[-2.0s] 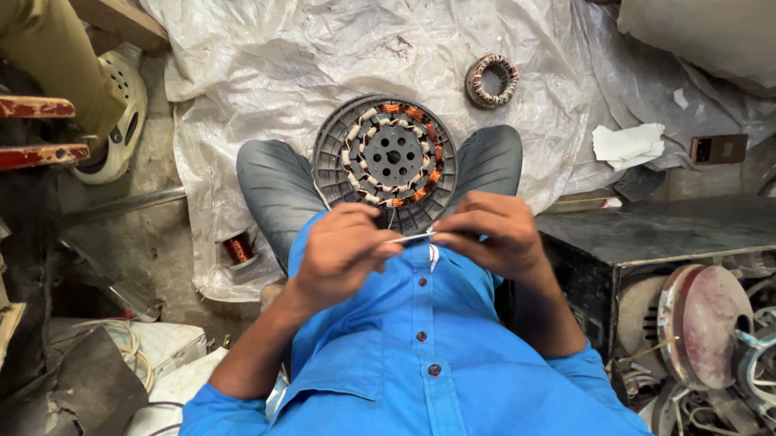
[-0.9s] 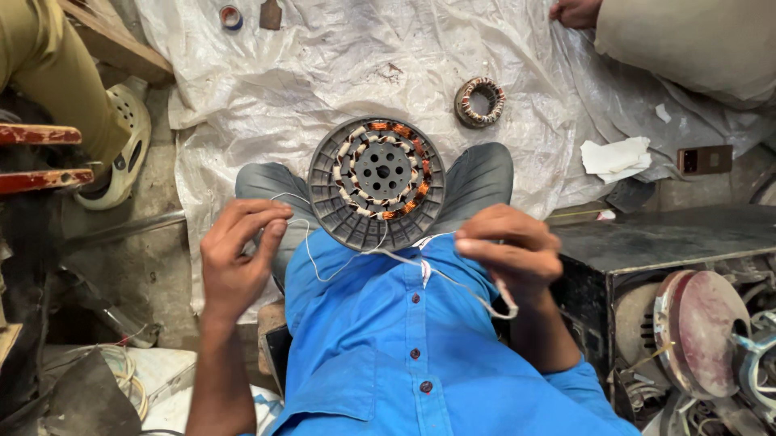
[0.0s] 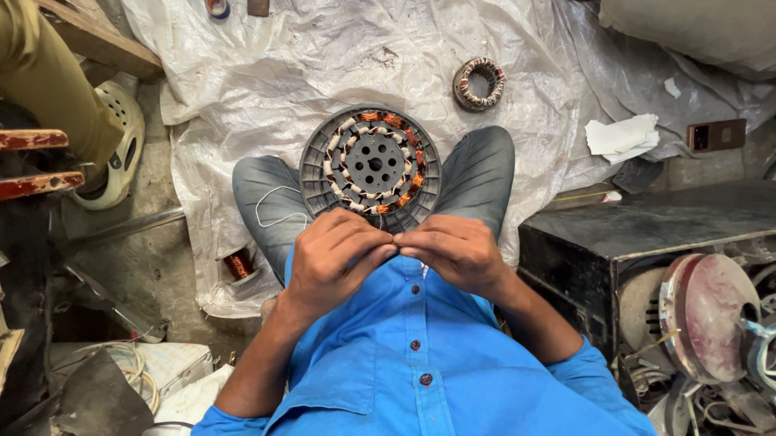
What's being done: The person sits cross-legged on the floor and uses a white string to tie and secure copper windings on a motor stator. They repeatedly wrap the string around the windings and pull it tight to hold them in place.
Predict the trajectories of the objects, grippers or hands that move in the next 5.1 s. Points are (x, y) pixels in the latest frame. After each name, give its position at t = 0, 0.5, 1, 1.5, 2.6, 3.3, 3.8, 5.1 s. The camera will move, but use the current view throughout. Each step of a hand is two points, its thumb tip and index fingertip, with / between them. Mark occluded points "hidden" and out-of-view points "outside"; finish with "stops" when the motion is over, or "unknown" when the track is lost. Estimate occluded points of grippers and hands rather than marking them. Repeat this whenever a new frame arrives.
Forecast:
white string: (281, 216) (271, 217) (273, 218) (273, 219) (371, 253) (355, 250) (359, 220) (364, 219)
left hand: (392, 250)/(385, 240) (333, 235)/(337, 218) (386, 237)/(368, 225) (378, 233)/(370, 225) (401, 256)/(405, 244) (386, 288)/(401, 274) (332, 249)/(371, 238) (340, 257)/(374, 251)
right hand: (400, 256)/(397, 234) (429, 227)/(433, 219) (411, 201)/(414, 199) (398, 191)/(399, 186) (378, 330)/(369, 312) (535, 227)/(482, 233) (468, 203)/(469, 171) (497, 171)/(520, 146)

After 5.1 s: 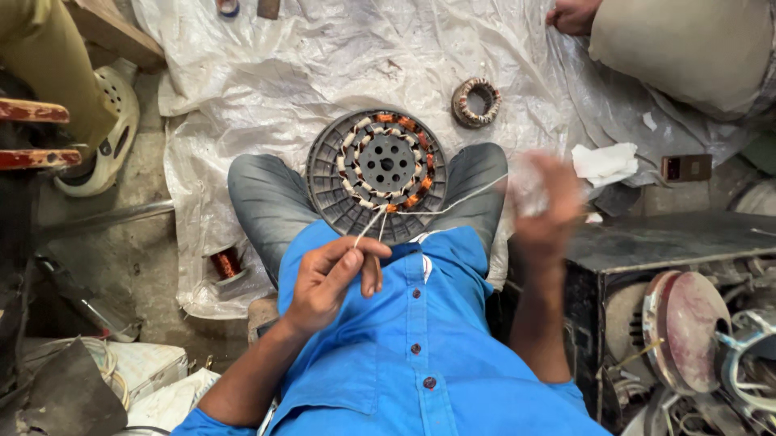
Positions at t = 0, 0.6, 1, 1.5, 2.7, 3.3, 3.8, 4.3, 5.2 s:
white string: (378, 218) (373, 227) (387, 189) (375, 215) (385, 176) (378, 185) (380, 183) (384, 185) (411, 217)
left hand: (353, 254)/(386, 250) (295, 198)/(345, 195) (317, 177)/(372, 219) (366, 184)/(369, 182) (379, 215)/(387, 205) (380, 212)/(381, 204) (381, 215)/(388, 203) stops
right hand: (506, 180)/(530, 158) (393, 234)/(394, 226) (394, 234)/(396, 224) (394, 236)/(397, 229) (403, 240)/(408, 236) (392, 196)/(392, 189) (392, 191)/(398, 184) (419, 216)/(434, 207) (418, 227)/(428, 212)

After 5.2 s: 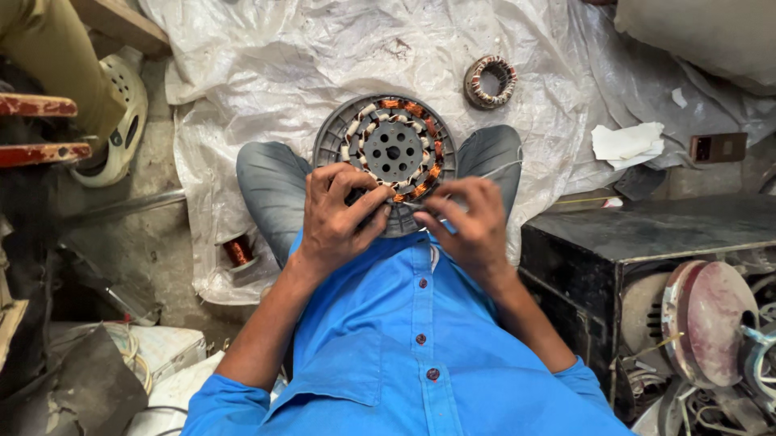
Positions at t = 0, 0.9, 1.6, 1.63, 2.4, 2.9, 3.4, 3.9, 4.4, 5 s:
white string: (412, 207) (400, 221) (394, 225) (393, 225) (382, 229) (381, 232) (394, 245) (462, 235) (414, 254) (488, 215)
left hand: (384, 206)/(386, 190) (392, 208)/(392, 187) (389, 208)/(386, 191) (389, 209)/(387, 192) (377, 207)/(378, 190) (376, 209)/(375, 194) (382, 224)/(390, 208) (412, 281)/(418, 265) (367, 283)/(370, 282) (385, 303)/(385, 262)
right hand: (420, 217)/(430, 202) (401, 254)/(406, 251) (401, 254)/(398, 250) (402, 255)/(398, 251) (388, 262)/(381, 256) (386, 268)/(384, 262) (409, 280)/(405, 272) (518, 205)/(521, 195) (462, 247)/(468, 234) (402, 282)/(406, 270)

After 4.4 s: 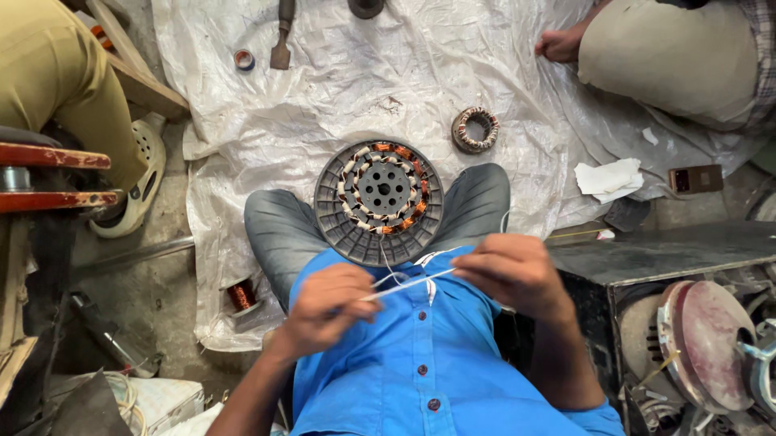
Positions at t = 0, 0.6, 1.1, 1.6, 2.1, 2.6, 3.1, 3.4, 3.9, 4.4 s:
white string: (412, 282) (478, 242) (361, 241) (383, 287) (379, 297) (423, 282) (445, 294) (437, 292) (295, 237) (288, 237)
left hand: (369, 310)/(372, 311) (386, 329)/(386, 291) (247, 250)/(227, 237) (327, 326)/(333, 326) (243, 405)/(253, 392) (300, 242)/(298, 226) (389, 279)/(397, 262) (391, 273)/(393, 279) (377, 254)/(377, 260) (371, 240)/(364, 238)
right hand: (457, 274)/(462, 262) (402, 309)/(405, 296) (479, 253)/(479, 240) (449, 263)/(451, 251) (518, 181)/(524, 172) (447, 275)/(448, 269) (430, 278)/(430, 267) (434, 260)/(428, 252) (423, 259)/(426, 249) (426, 219)/(428, 217)

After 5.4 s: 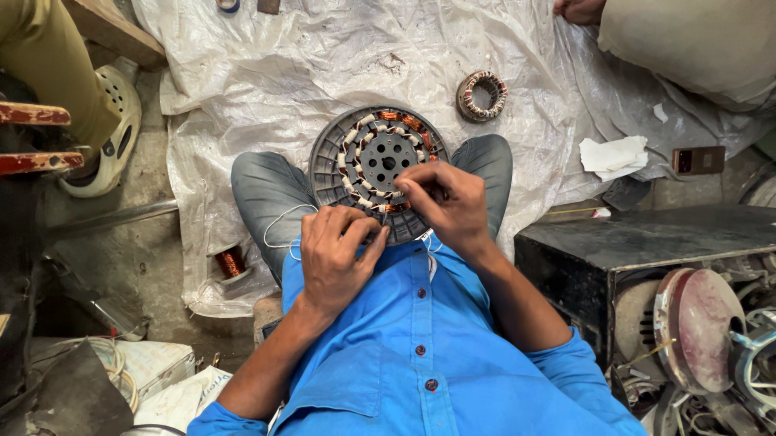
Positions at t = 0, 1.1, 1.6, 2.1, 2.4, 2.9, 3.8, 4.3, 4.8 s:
white string: (281, 220) (290, 233) (386, 255) (408, 212) (386, 228) (415, 206) (381, 233) (379, 224) (389, 186)
left hand: (386, 233)/(375, 229) (395, 241)/(387, 235) (404, 306)/(410, 308) (378, 257)/(401, 263) (367, 250)/(400, 251) (360, 255)/(389, 249) (365, 269)/(395, 269) (359, 187)/(363, 172) (379, 219)/(373, 197)
right hand: (406, 184)/(404, 180) (399, 222)/(401, 192) (453, 296)/(455, 281) (690, 174)/(695, 156) (494, 193)/(520, 151) (613, 154)/(611, 162) (537, 174)/(543, 177) (398, 239)/(389, 230) (398, 238)/(399, 232)

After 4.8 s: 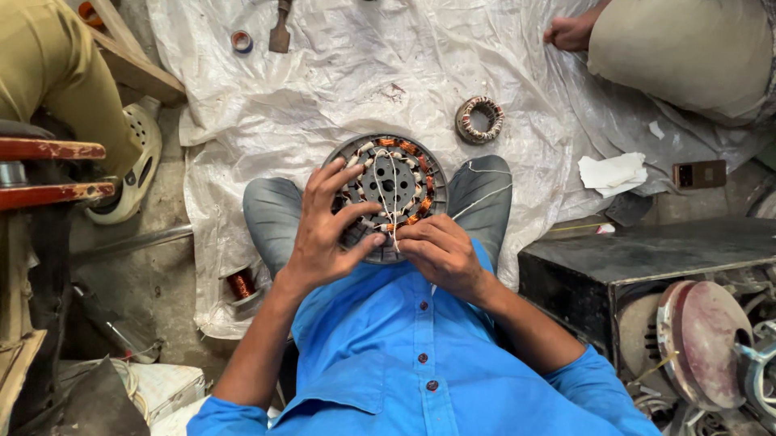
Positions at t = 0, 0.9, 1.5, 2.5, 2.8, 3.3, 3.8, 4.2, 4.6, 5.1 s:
white string: (390, 200) (386, 192) (389, 194) (395, 194) (418, 227) (423, 222) (394, 245) (387, 249) (387, 263) (420, 258)
left hand: (381, 232)/(376, 211) (380, 232)/(376, 219) (380, 234)/(382, 222) (377, 231)/(393, 217) (385, 236)/(392, 219) (386, 232)/(395, 218) (385, 229)/(393, 217) (377, 230)/(388, 218) (380, 251)/(393, 239) (401, 280)/(408, 269)
right hand: (400, 250)/(400, 243) (391, 215)/(394, 207) (392, 217)/(392, 208) (410, 233)/(416, 222) (468, 222)/(476, 219) (436, 228)/(454, 203) (402, 273)/(399, 269) (392, 278)/(388, 274) (393, 290)/(393, 282) (460, 164)/(466, 155)

